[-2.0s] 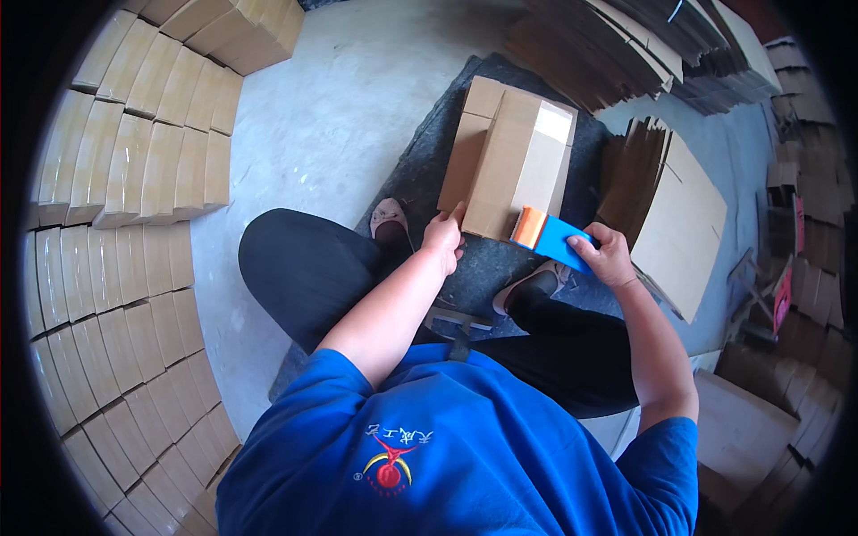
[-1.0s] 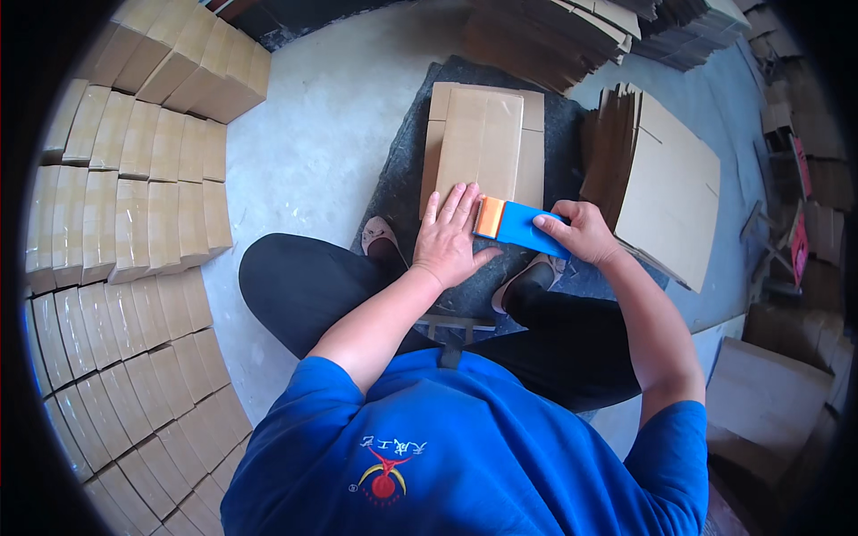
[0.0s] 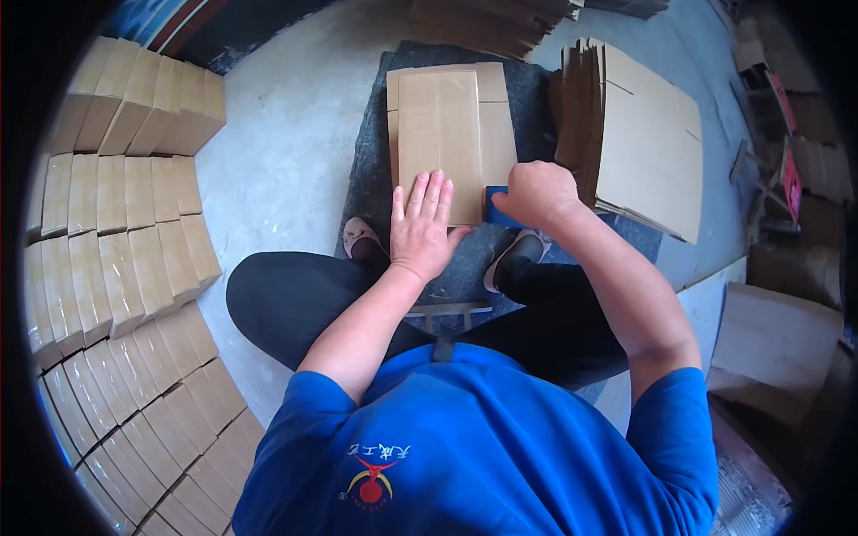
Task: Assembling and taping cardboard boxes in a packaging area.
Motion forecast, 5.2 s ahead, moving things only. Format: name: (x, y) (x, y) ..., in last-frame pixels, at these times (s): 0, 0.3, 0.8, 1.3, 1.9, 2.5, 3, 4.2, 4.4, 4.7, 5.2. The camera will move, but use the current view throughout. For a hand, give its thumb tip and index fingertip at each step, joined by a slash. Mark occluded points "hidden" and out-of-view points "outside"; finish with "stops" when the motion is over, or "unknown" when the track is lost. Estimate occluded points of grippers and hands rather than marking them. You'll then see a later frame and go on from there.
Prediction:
brown cardboard box: (440, 145) (430, 143) (435, 141) (438, 148) (453, 149) (446, 154) (446, 154) (446, 154) (446, 154) (441, 159) (440, 167)
blue and orange tape dispenser: (500, 205) (491, 208) (515, 230) (531, 218) (552, 202) (574, 162) (526, 168) (434, 145) (433, 147) (460, 125) (460, 125)
left hand: (465, 230)/(447, 180) (456, 228)/(437, 179) (456, 223)/(436, 175) (451, 116)/(442, 91) (381, 138)/(372, 144) (428, 129)/(436, 132) (451, 126)/(493, 139) (354, 145)/(354, 154) (363, 147)/(363, 156) stops
right hand: (507, 198)/(521, 197) (498, 202)/(508, 195) (479, 232)/(476, 193) (427, 268)/(446, 246) (539, 195)/(538, 164) (609, 164)/(606, 145) (580, 171)/(577, 144) (461, 130)/(495, 123) (466, 132)/(485, 107) (405, 182)/(371, 127) (437, 179)/(384, 137)

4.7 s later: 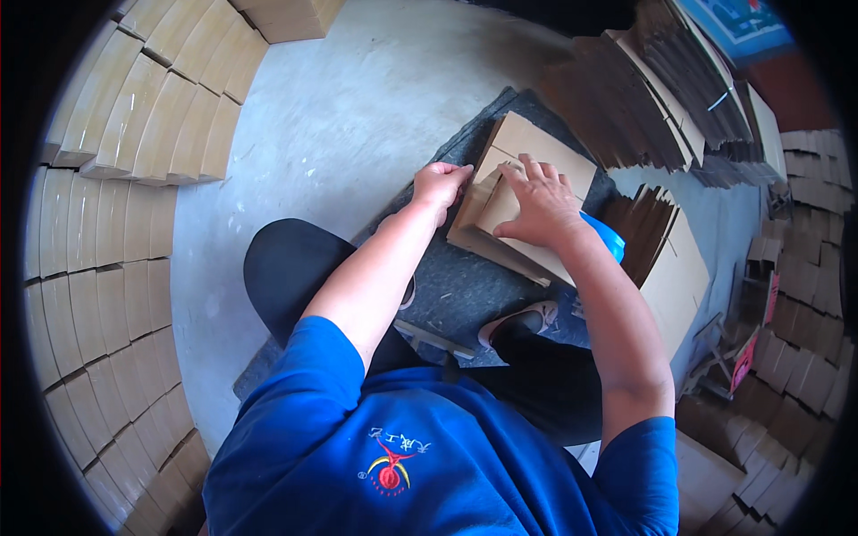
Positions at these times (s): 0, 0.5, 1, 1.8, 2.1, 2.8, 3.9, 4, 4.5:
blue and orange tape dispenser: (601, 236) (601, 236) (601, 236) (577, 238) (580, 241) (627, 288) (648, 308) (637, 300) (604, 313)
left hand: (473, 166)/(466, 173) (474, 165)/(466, 172) (492, 186)/(487, 191) (505, 182)/(489, 157) (527, 192)/(517, 154) (523, 196)/(509, 152) unknown
right hand: (504, 231)/(505, 164) (525, 243)/(502, 177) (526, 243)/(504, 177) (582, 235)/(597, 222) (578, 235)/(588, 243) (629, 290)/(634, 291) (644, 307)/(649, 311) (625, 295)/(632, 299) (562, 298)/(579, 260)

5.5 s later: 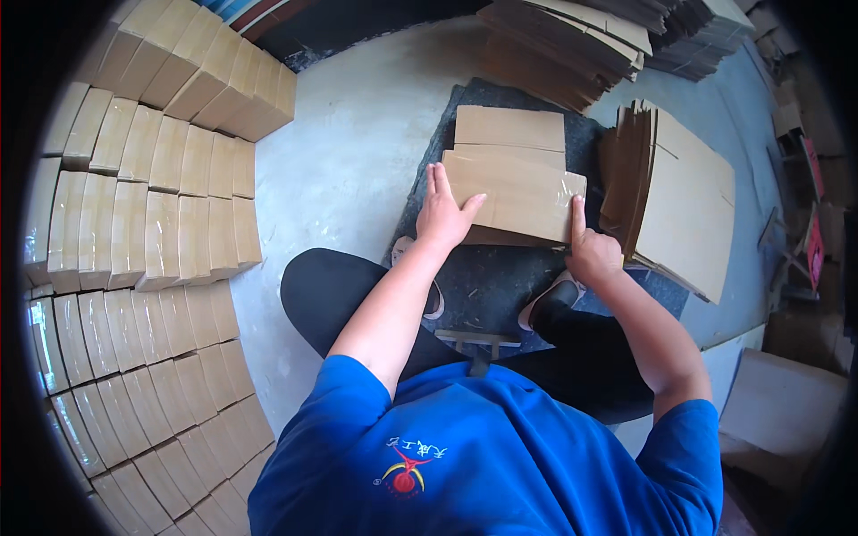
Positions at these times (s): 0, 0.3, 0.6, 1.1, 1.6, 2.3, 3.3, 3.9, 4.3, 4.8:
brown cardboard box: (512, 197) (521, 193) (507, 195) (384, 152) (317, 202) (267, 153) stops
blue and orange tape dispenser: (585, 270) (578, 275) (584, 277) (480, 186) (425, 209) (453, 242) (564, 216) (591, 250) (611, 270) (600, 251)
brown cardboard box: (509, 139) (509, 139) (509, 139) (509, 139) (509, 139) (509, 139) (509, 139) (507, 181) (519, 183) (520, 177)
left hand: (477, 200)/(437, 165) (487, 200)/(463, 185) (486, 204)/(452, 214) (294, 184)/(337, 194) (309, 248)/(325, 242) (268, 175)/(273, 173) (455, 171)/(437, 170) (473, 243)/(451, 243) (492, 256)/(474, 256) (502, 234)/(503, 234)
right hand: (573, 255)/(581, 195) (570, 228)/(581, 213) (564, 233)/(581, 239) (460, 170)/(463, 135) (415, 192)/(420, 165) (446, 228)/(453, 218) (573, 222)/(583, 188) (598, 260)/(603, 218) (614, 269)/(623, 234) (607, 245)/(605, 226)

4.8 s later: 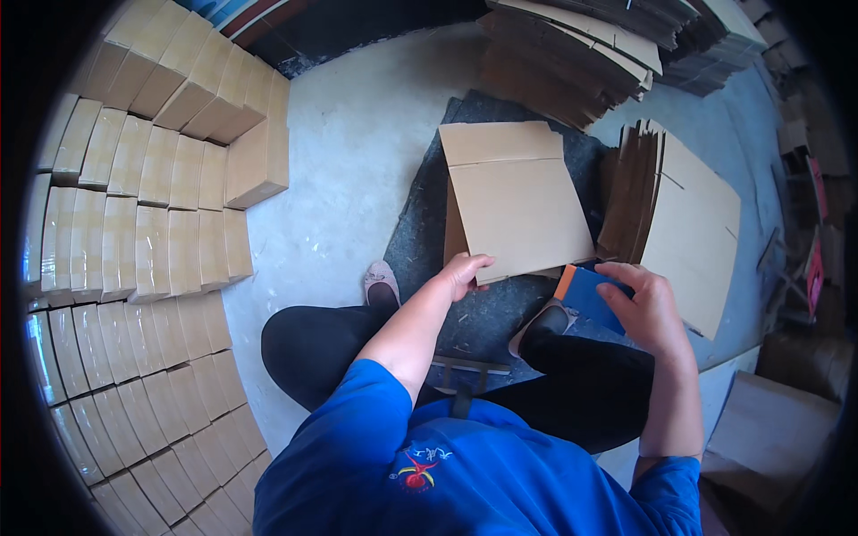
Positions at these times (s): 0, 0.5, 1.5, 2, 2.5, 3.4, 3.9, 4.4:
blue and orange tape dispenser: (594, 296) (549, 280) (542, 285) (573, 253) (546, 232) (570, 224) (582, 219) (586, 216)
brown cardboard box: (515, 201) (517, 215) (510, 221) (505, 205) (502, 194) (493, 189) (485, 180) (497, 190)
left hand: (494, 260)/(495, 259) (510, 316)/(497, 275) (470, 239)/(466, 246) (433, 268)/(425, 262) (460, 256)/(453, 225) (508, 215)/(494, 221) (508, 229)/(505, 227) (501, 135)/(514, 102)
right hand: (601, 291)/(601, 269) (507, 246)/(535, 248) (527, 244)/(539, 243) (577, 203)/(577, 207) (556, 181)/(558, 189) (548, 175)/(561, 185) (533, 159)/(542, 179) (542, 166)/(549, 187)

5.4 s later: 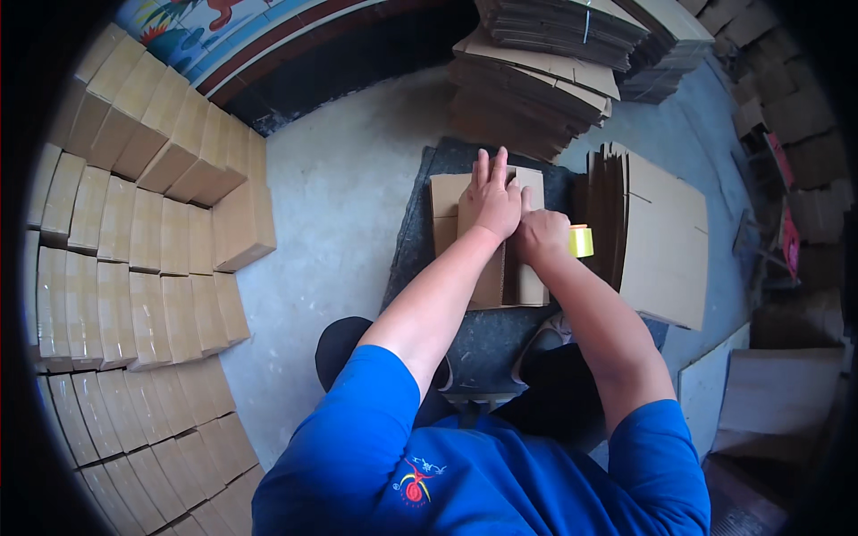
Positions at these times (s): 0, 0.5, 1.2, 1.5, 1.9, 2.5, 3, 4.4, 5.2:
blue and orange tape dispenser: (574, 241) (558, 290) (552, 304) (549, 309) (546, 317) (538, 228) (526, 223) (558, 180) (530, 192)
brown cardboard box: (493, 239) (480, 242) (473, 249) (472, 251) (476, 247) (479, 251) (474, 245) (480, 242) (476, 252)
left hand: (509, 179)/(494, 158) (502, 200)/(486, 169) (500, 200)/(481, 170) (498, 231)/(480, 199) (484, 308)/(492, 256) (487, 324)/(491, 266) (477, 315)/(489, 266) (481, 189)/(472, 176) (480, 176)/(488, 177)
right hand: (515, 222)/(527, 190) (484, 305)/(504, 243) (498, 327)/(503, 269) (502, 326)/(503, 267) (520, 313)/(502, 262) (514, 210)/(521, 172) (500, 205)/(503, 182) (560, 165)/(567, 164) (554, 175)/(557, 176)

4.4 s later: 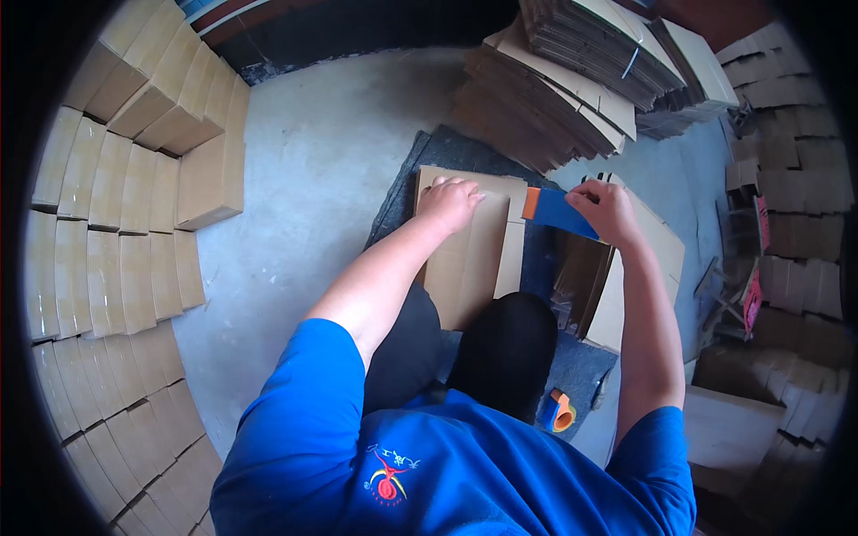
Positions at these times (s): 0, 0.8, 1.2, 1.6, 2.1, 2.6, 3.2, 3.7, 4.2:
blue and orange tape dispenser: (563, 213) (536, 222) (532, 220) (526, 222) (524, 224) (523, 220) (585, 229) (514, 228) (500, 245)
left hand: (481, 198)/(473, 181) (488, 193)/(495, 194) (424, 190)/(425, 193) (442, 201)/(442, 200) (480, 187)/(485, 183) (483, 195)/(483, 192) (480, 194)/(478, 195) (480, 196)/(478, 195) (407, 172)/(407, 176)
right hand: (570, 200)/(576, 198) (565, 213)/(566, 213) (552, 210)/(557, 209) (543, 213)/(549, 212) (542, 216)/(546, 216) (539, 208)/(545, 210) (593, 223)/(603, 221) (519, 229)/(527, 222) (511, 242)/(517, 238)

